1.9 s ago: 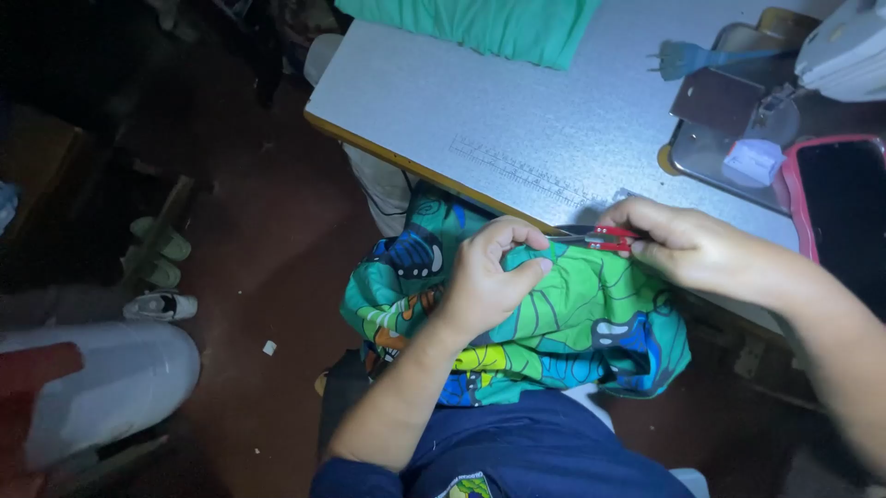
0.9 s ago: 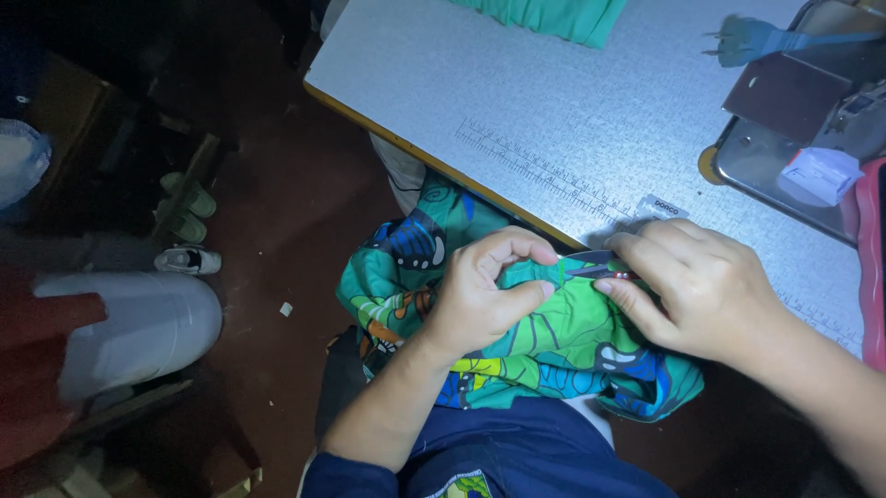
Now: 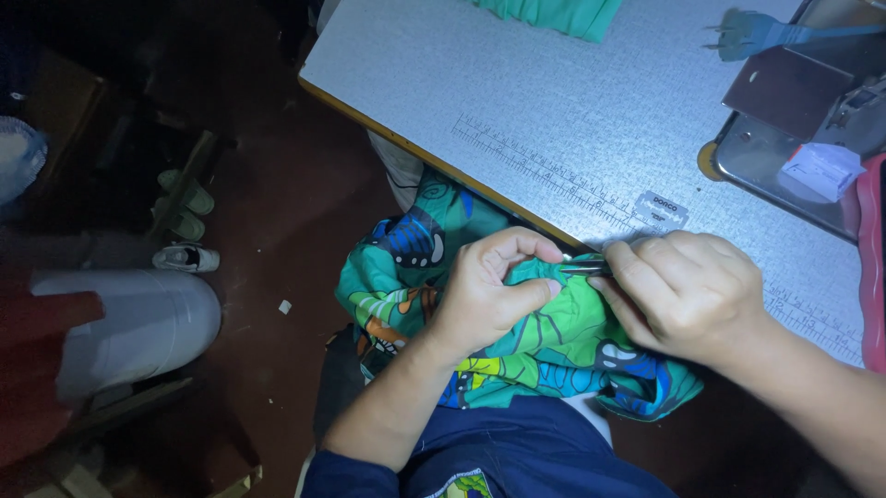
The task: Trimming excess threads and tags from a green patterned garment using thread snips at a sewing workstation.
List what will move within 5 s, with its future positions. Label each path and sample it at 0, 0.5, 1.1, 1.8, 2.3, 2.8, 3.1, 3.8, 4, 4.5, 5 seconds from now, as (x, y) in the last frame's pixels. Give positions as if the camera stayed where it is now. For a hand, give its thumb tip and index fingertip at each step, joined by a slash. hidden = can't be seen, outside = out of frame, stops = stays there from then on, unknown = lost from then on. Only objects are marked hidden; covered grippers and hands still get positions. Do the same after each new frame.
red-handled thread snips: (595, 268) (601, 272) (608, 266) (617, 284) (620, 287) (611, 281) (610, 278) (600, 274) (595, 280) (607, 291) (613, 281)
right hand: (598, 271)/(616, 253) (606, 272)/(626, 263) (612, 273)/(625, 251) (615, 304)/(610, 268) (621, 306)/(620, 317) (609, 295)/(625, 308) (605, 293)/(629, 309) (603, 284)/(611, 297) (609, 274)/(629, 306) (629, 294)/(610, 313) (614, 295)/(616, 314)

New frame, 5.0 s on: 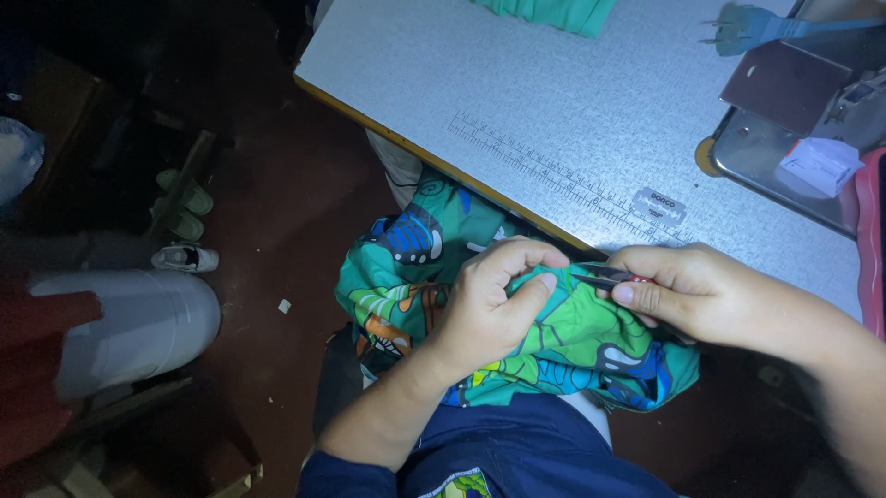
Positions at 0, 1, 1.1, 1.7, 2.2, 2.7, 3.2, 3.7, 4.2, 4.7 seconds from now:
green butterfly-print garment: (533, 311) (502, 302) (508, 304) (550, 324) (549, 309) (554, 304) stops
red-handled thread snips: (616, 279) (572, 392) (569, 391) (564, 418) (571, 404) (581, 391) (576, 393) (579, 391) (579, 389) (578, 399)
left hand: (545, 275)/(561, 263) (528, 337)/(531, 345) (525, 342)/(530, 349) (545, 377)/(550, 375) (543, 366)/(547, 365) (547, 356)/(554, 354) (546, 357)/(553, 357) stops
right hand: (617, 294)/(619, 313) (562, 405)/(548, 381) (561, 404)/(550, 367) (561, 431)/(562, 378) (565, 416)/(564, 366) (570, 403)/(570, 356) (568, 406)/(566, 356) (572, 406)/(568, 357) (577, 397)/(573, 359) (572, 409)/(567, 365)

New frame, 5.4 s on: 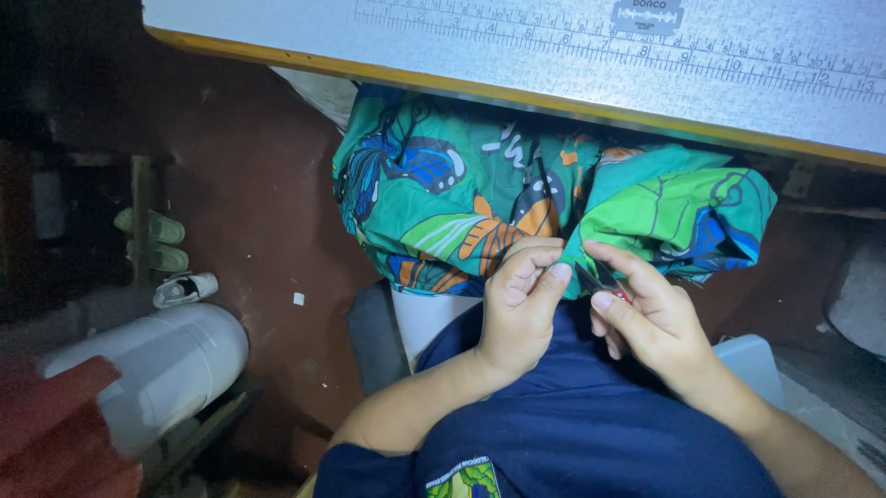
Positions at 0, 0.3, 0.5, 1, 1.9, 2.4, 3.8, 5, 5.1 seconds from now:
red-handled thread snips: (606, 282) (606, 279) (605, 277) (635, 272) (606, 283) stops
right hand: (602, 297)/(585, 252) (604, 291)/(590, 249) (602, 287)/(588, 245) (624, 282)/(613, 248) (603, 294)/(588, 256) stops

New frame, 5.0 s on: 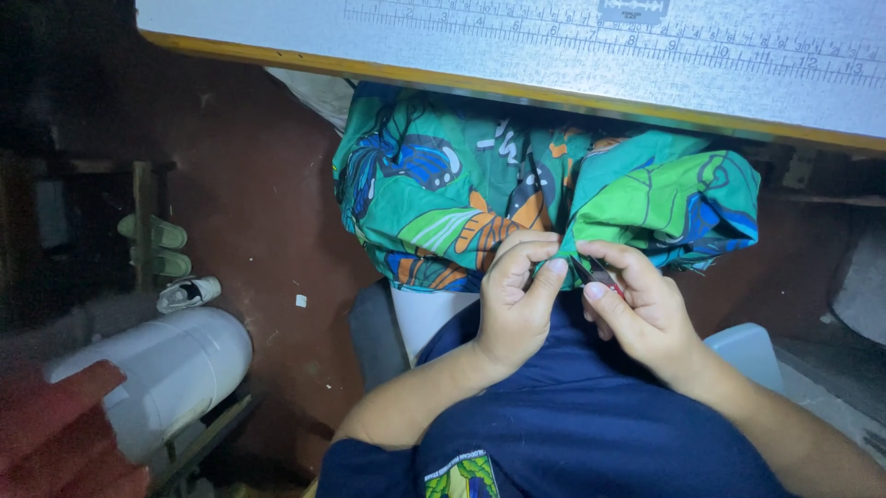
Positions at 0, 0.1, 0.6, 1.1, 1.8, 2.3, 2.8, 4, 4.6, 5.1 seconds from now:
left hand: (560, 259)/(559, 253) (559, 259)/(557, 253) (552, 267)/(551, 259) (554, 268)/(553, 260) (548, 258)/(553, 252) (545, 247)/(550, 240) (546, 248)/(549, 240) (573, 261)/(586, 247) (556, 254)/(565, 223) (557, 254)/(561, 221)
right hand: (596, 286)/(581, 249) (595, 285)/(580, 250) (587, 292)/(572, 259) (588, 292)/(573, 259) (597, 282)/(583, 252) (589, 283)/(575, 255) (588, 283)/(577, 250) (601, 276)/(592, 234) (595, 285)/(583, 247) (591, 281)/(580, 245)

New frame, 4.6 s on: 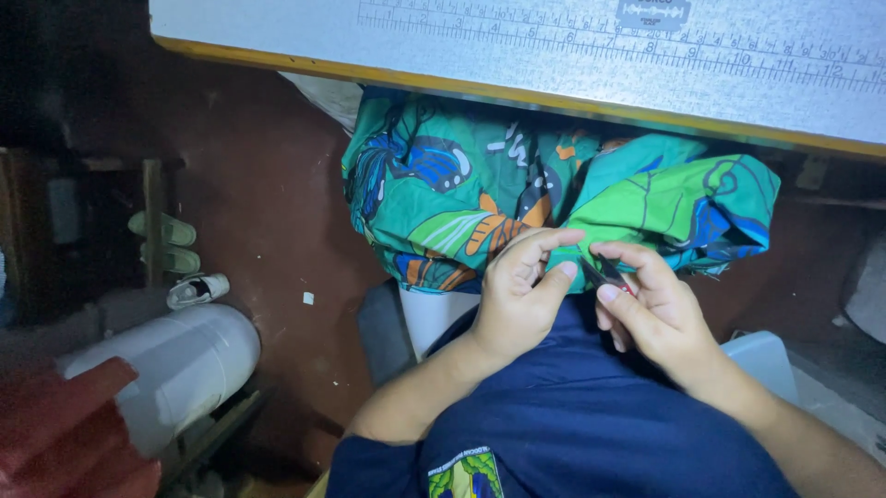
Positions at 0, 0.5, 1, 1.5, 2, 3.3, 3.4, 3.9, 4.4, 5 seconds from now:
left hand: (569, 260)/(579, 229) (569, 260)/(574, 228) (569, 261)/(571, 228) (569, 262)/(571, 227) (571, 261)/(571, 226) (562, 257)/(558, 228) stops

